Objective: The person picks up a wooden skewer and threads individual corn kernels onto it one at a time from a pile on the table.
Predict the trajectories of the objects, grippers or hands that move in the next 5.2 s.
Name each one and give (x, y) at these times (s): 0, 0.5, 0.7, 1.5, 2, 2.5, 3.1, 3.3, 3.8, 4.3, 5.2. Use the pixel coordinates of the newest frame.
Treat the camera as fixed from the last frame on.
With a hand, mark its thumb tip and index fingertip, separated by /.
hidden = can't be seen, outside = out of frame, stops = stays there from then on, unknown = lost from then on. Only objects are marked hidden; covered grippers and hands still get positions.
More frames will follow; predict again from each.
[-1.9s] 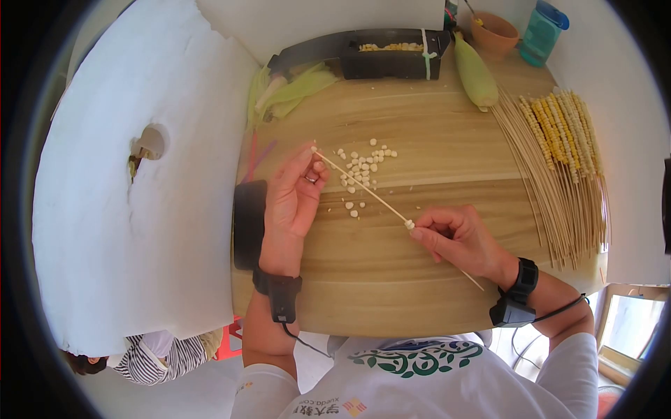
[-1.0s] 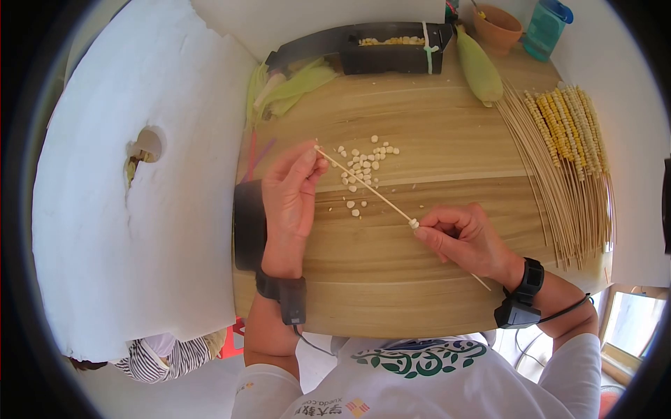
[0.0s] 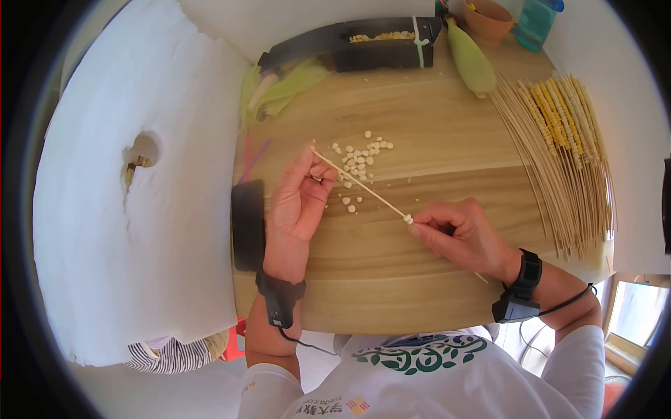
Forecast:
wooden skewer: (399, 213) (401, 202) (401, 198) (408, 192) (415, 189) (412, 193) (397, 212) stops
pale corn kernel: (312, 148) (376, 177) (399, 195) (410, 196) (415, 188) (412, 191) (399, 213) stops
pale corn kernel: (346, 200) (346, 200) (346, 200) (346, 200) (346, 200) (346, 204) (302, 150) stops
left hand: (304, 148)/(311, 148) (367, 181)/(373, 171) (389, 196)/(395, 187) (396, 198)/(404, 191) (330, 179)/(331, 166) (339, 210)/(341, 201) (297, 154)/(298, 145) stops
right hand: (418, 231)/(422, 234) (423, 223)/(423, 228) (423, 222)/(423, 227) (428, 214)/(422, 225) (426, 207)/(424, 216) (424, 212)/(423, 220) (419, 232)/(415, 237) stops

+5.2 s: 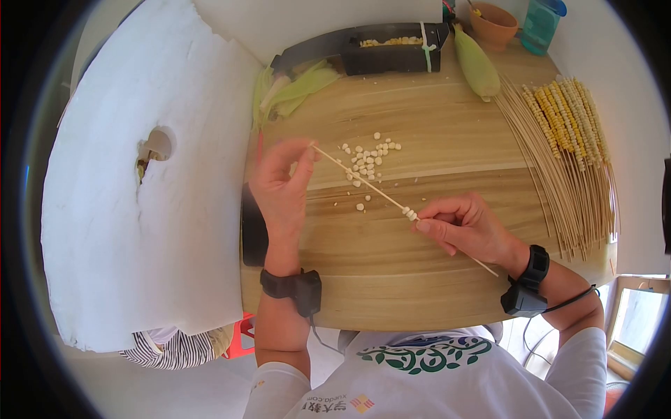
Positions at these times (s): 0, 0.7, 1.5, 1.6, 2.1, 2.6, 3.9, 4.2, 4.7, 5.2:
wooden skewer: (405, 209) (408, 209) (421, 191) (421, 191) (419, 190) (408, 184) (397, 185) (399, 185) (402, 184) (401, 189)
pale corn kernel: (407, 211) (408, 208) (420, 190) (420, 190) hidden hidden hidden hidden hidden hidden
pale corn kernel: (311, 145) (319, 144) (416, 186) (417, 186) (417, 188) (402, 177) hidden hidden (401, 182) (400, 187)
left hand: (310, 151)/(308, 142) (319, 152)/(316, 143) (403, 195)/(409, 180) (406, 197)/(410, 181) (406, 198)/(411, 183) (389, 182)/(391, 170) (397, 187)/(402, 179) (399, 188)/(404, 179) (403, 193)/(409, 186) (389, 183)/(400, 177)
right hand: (423, 227)/(418, 231) (423, 224)/(418, 230) (433, 205)/(426, 215) (433, 204)/(426, 215) (432, 205)/(426, 216) (429, 213)/(429, 226) (425, 220)/(433, 231) (426, 219)/(433, 231) (428, 216)/(426, 226) (426, 218)/(423, 227)

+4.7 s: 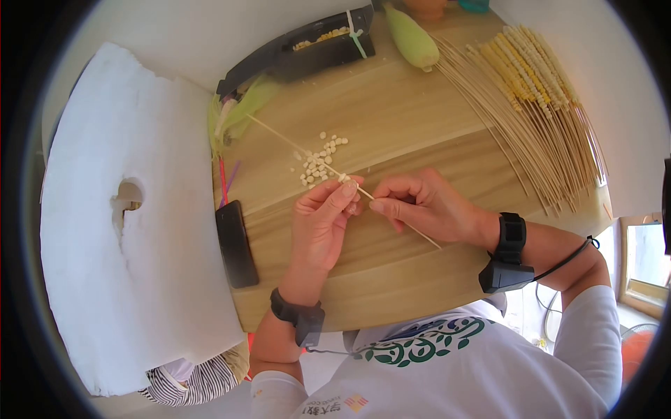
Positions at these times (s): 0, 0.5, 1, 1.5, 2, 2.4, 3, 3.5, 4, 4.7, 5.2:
wooden skewer: (345, 179) (346, 185) (350, 180) (359, 177) (353, 183) (349, 204) (349, 207) (349, 204) (350, 204) (355, 193) (360, 184)
pale corn kernel: (343, 178) (344, 183) (364, 191) (361, 180) (360, 187) (356, 206) (356, 209) (357, 207) (357, 207) (357, 195) hidden
pale corn kernel: (319, 209) (319, 209) (319, 209) (319, 209) (280, 184) (250, 165) (253, 165) (253, 164) (257, 161) (308, 164) (359, 184)
left hand: (349, 188)/(354, 179) (332, 181)/(344, 172) (353, 188)/(361, 178) (312, 212)/(309, 200) (305, 203)/(301, 200) (250, 170)/(247, 161) (253, 170)/(250, 161) (255, 171)/(251, 161) (258, 168)/(253, 158) (307, 173)/(303, 159) (351, 192)/(355, 177)
right hand: (378, 205)/(381, 216) (377, 208)/(378, 217) (378, 204)/(382, 214) (378, 199)/(380, 207) (379, 205)/(384, 214) (375, 220)/(382, 228) (376, 223)/(380, 229) (377, 221)/(380, 227) (377, 220)/(381, 227) (378, 209)/(379, 219) (380, 200)/(386, 213)

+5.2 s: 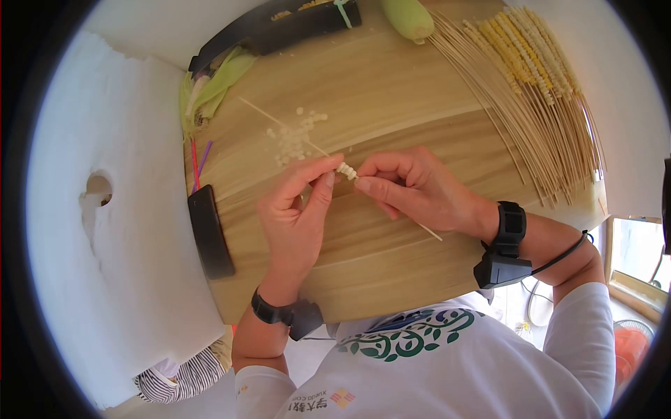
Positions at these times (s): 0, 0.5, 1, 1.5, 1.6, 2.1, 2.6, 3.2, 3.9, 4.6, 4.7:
pale corn kernel: (341, 167) (339, 163) (343, 152) (341, 160) (340, 162) hidden hidden hidden hidden hidden hidden
pale corn kernel: hidden hidden hidden hidden hidden (264, 150) (254, 152) (251, 148) (248, 145) (251, 139) (249, 133)
left hand: (332, 176)/(336, 158) (326, 172)/(329, 156) (259, 164)/(258, 156) (286, 176)/(282, 168) (285, 177)/(281, 168) (266, 166)/(261, 159) (251, 157)/(250, 154) (249, 158)/(249, 152) (251, 154)/(251, 145) (250, 144)/(249, 138) (248, 137)/(248, 133)

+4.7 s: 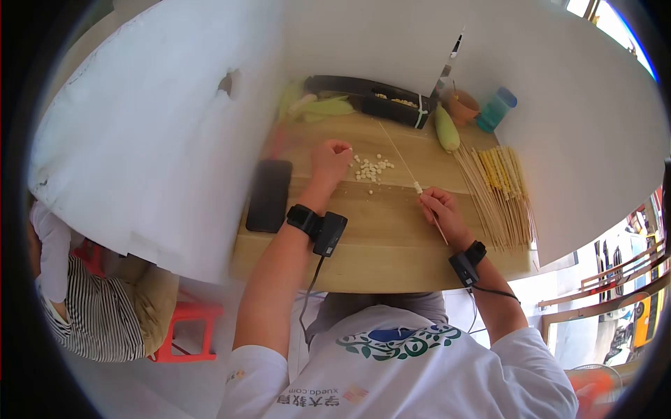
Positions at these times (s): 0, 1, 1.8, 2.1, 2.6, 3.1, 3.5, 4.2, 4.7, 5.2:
left hand: (350, 151)/(348, 148) (354, 152)/(354, 150) (290, 185)/(276, 154) (291, 190)/(269, 156) (293, 184)/(272, 151) (328, 186)/(319, 172) (327, 190)/(319, 187) (324, 187)/(319, 177) (331, 167)/(330, 158) (354, 155)/(353, 153)

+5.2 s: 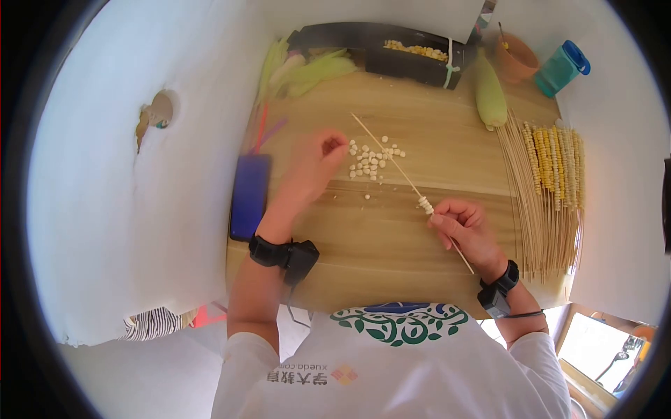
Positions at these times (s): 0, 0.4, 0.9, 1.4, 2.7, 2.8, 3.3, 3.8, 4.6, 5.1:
pale corn kernel: hidden (337, 125) (338, 126) (340, 127) (342, 133) (344, 133) (385, 160) (417, 193) (421, 186) (419, 187)
left hand: (342, 148)/(342, 143) (330, 127)/(338, 122) (329, 128)/(337, 123) (331, 129)/(339, 122) (334, 132)/(340, 129) (336, 132)/(341, 133) (377, 156)/(379, 156) (414, 189)/(412, 187) (356, 164)/(358, 154) (359, 171)/(361, 162)

